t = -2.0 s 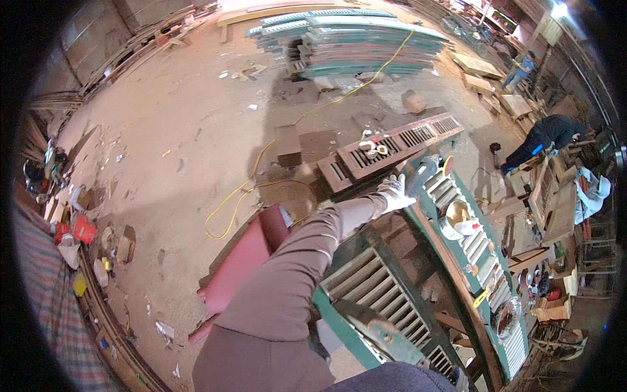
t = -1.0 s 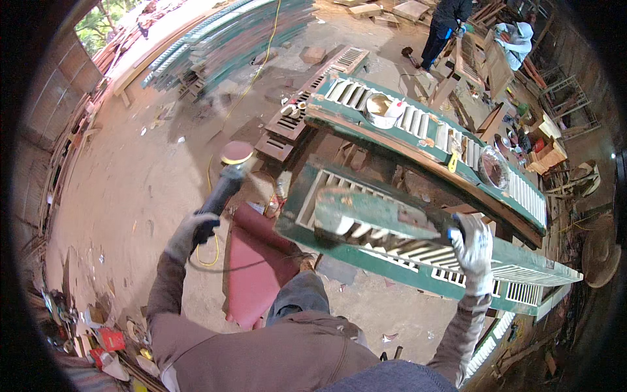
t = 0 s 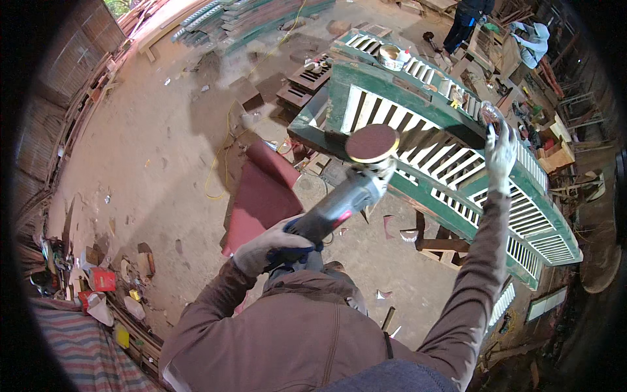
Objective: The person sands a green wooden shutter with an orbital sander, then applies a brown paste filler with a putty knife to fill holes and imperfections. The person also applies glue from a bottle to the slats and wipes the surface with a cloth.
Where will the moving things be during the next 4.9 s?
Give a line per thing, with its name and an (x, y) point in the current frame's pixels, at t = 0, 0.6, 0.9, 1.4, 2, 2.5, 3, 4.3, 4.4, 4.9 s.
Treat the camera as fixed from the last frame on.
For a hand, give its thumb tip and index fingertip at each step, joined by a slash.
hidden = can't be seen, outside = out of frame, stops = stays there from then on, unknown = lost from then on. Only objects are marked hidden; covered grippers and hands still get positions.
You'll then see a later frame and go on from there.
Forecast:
grey disc sander with yellow pad: (338, 204) (421, 251) (440, 287) (463, 207) (423, 98) (417, 101) (396, 87) (496, 175) (488, 160) (488, 152)
green louvered wooden shutter: (460, 165) (460, 173) (460, 173) (460, 173) (450, 167) (442, 165) (431, 165) (463, 182) stops
left hand: (313, 244)/(324, 228) (389, 281)/(392, 274) (398, 314)/(403, 298) (373, 152)/(336, 112) (365, 111)/(358, 88) (362, 109)/(351, 89) (361, 106)/(356, 88) (342, 78)/(343, 69) (333, 81)/(334, 64) (320, 68)/(324, 67)
right hand: (490, 129)/(502, 120) (444, 243)/(458, 247) (470, 285)/(468, 285) (469, 169)/(487, 164) (389, 71)/(419, 67) (385, 74)/(421, 69) (360, 65)/(400, 56) (487, 144)/(505, 142) (474, 129)/(493, 128) (471, 130)/(499, 123)

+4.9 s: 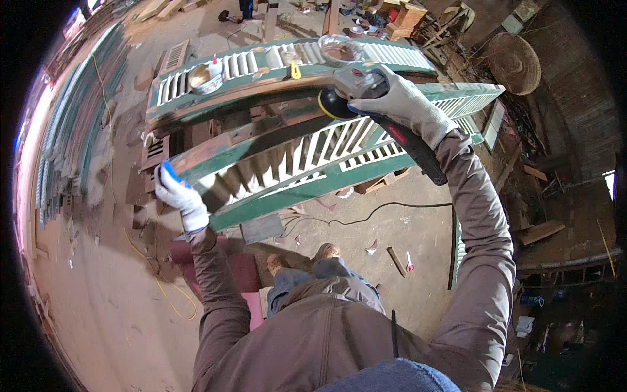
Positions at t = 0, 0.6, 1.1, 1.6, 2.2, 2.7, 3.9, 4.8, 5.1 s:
grey disc sander with yellow pad: (382, 113) (451, 99) (440, 103) (448, 108) (464, 108) (408, 107) (497, 113) (483, 95) (492, 95)
green louvered wooden shutter: (358, 132) (372, 119) (363, 124) (372, 122) (374, 121) (374, 125) (434, 109) stops
left hand: (162, 169)/(164, 161) (146, 183)/(141, 173) (144, 181)/(131, 180) (145, 182)/(141, 174) (153, 183)/(143, 175) (159, 179)/(148, 172) (390, 115)/(378, 87) (376, 106)/(368, 80) (377, 107)/(371, 84)
right hand: (352, 110)/(371, 70) (435, 85)/(444, 71) (423, 93)/(430, 73) (429, 94)/(439, 78) (449, 90)/(454, 82) (385, 99)/(397, 67) (488, 100)/(491, 91) (477, 89)/(475, 74) (486, 88)/(487, 78)

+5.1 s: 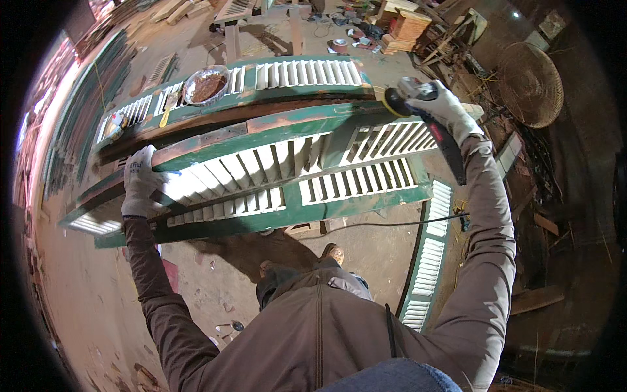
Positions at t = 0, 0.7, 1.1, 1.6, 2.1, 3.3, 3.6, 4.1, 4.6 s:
grey disc sander with yellow pad: (429, 118) (398, 115) (423, 120) (343, 117) (375, 117) (489, 126) (484, 120) (488, 122) (495, 125)
green louvered wooden shutter: (255, 157) (247, 159) (250, 158) (238, 163) (252, 159) (281, 157) (280, 154) (285, 157) (287, 159)
left hand: (167, 171)/(152, 149) (163, 174)/(151, 153) (171, 172)/(151, 146) (172, 174)/(151, 147) (173, 175)/(153, 154) (232, 154)/(223, 135) (226, 142)/(225, 132) stops
right hand: (408, 104)/(426, 85) (368, 101)/(390, 73) (398, 104)/(415, 84) (304, 115)/(329, 72) (341, 109)/(366, 75) (482, 97)/(482, 93) (470, 92)/(473, 94) (476, 94)/(478, 91) (489, 103)/(485, 97)

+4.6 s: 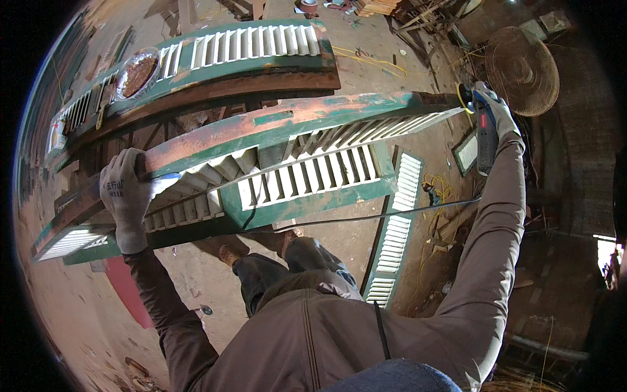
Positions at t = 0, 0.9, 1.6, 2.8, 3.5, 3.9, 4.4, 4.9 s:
grey disc sander with yellow pad: (484, 122) (468, 143) (421, 257) (312, 279) (98, 310) (78, 296) (70, 266) (65, 239)
green louvered wooden shutter: (225, 157) (222, 157) (205, 152) (74, 235) stops
left hand: (142, 166)/(139, 157) (137, 159)/(133, 152) (134, 163)/(135, 138) (187, 270)/(141, 220) (119, 326)/(111, 323) (88, 302)/(88, 305) (74, 261)/(69, 256) (78, 267)/(67, 263)
right hand: (481, 94)/(477, 86) (467, 116)/(472, 115) (440, 214)/(437, 214) (366, 298)/(332, 251) unknown

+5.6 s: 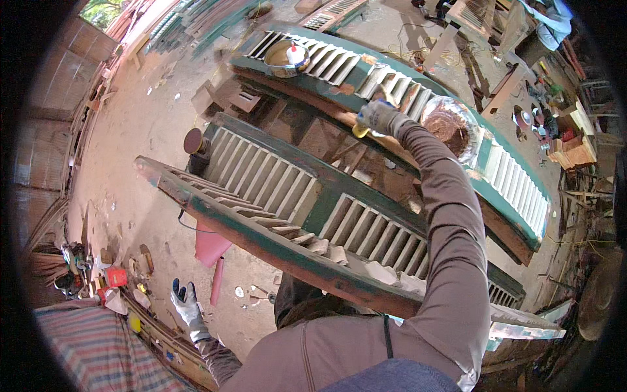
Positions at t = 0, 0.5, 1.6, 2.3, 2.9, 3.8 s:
yellow-handled putty knife: (364, 124) (418, 149) (141, 352) (147, 338) (171, 323) (120, 287)
metal bowl of brown filler: (449, 130) (446, 123) (130, 296) (152, 312) (163, 306) (118, 245)
left hand: (189, 285)/(177, 279) (195, 275)/(175, 264) (151, 294)/(151, 275) (178, 323)/(164, 268) (206, 307)/(164, 284) (152, 267)/(135, 226)
right hand: (368, 123)/(367, 120) (436, 151)/(437, 147) (175, 328)/(159, 305) (170, 313)/(172, 299) (194, 296)/(199, 289) (150, 261)/(136, 247)

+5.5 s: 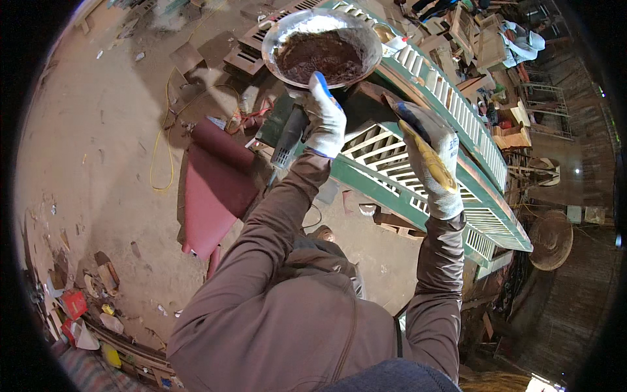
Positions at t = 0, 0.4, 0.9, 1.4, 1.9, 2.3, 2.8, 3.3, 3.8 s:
yellow-handled putty knife: (419, 147) (447, 134) (409, 105) (485, 240) (474, 208) (471, 206) (479, 208) (466, 208) (482, 207)
metal bowl of brown filler: (321, 51) (323, 47) (319, 49) (306, 47) (295, 43) (308, 44) (302, 42) (290, 44) (281, 44)
left hand: (316, 86)/(303, 80) (331, 85)/(314, 76) (335, 90)/(324, 84) (311, 86)/(298, 74) (287, 83)/(279, 76) (292, 78)/(296, 77) (288, 77)/(302, 70) (283, 79)/(268, 68) (273, 82)/(262, 73)
right hand: (403, 133)/(402, 107) (419, 118)/(421, 107) (371, 106)/(373, 90) (486, 216)/(493, 211) (466, 186)/(473, 170) (461, 185)/(465, 174) (466, 188)/(472, 177) (456, 188)/(460, 177) (467, 186)/(472, 176)

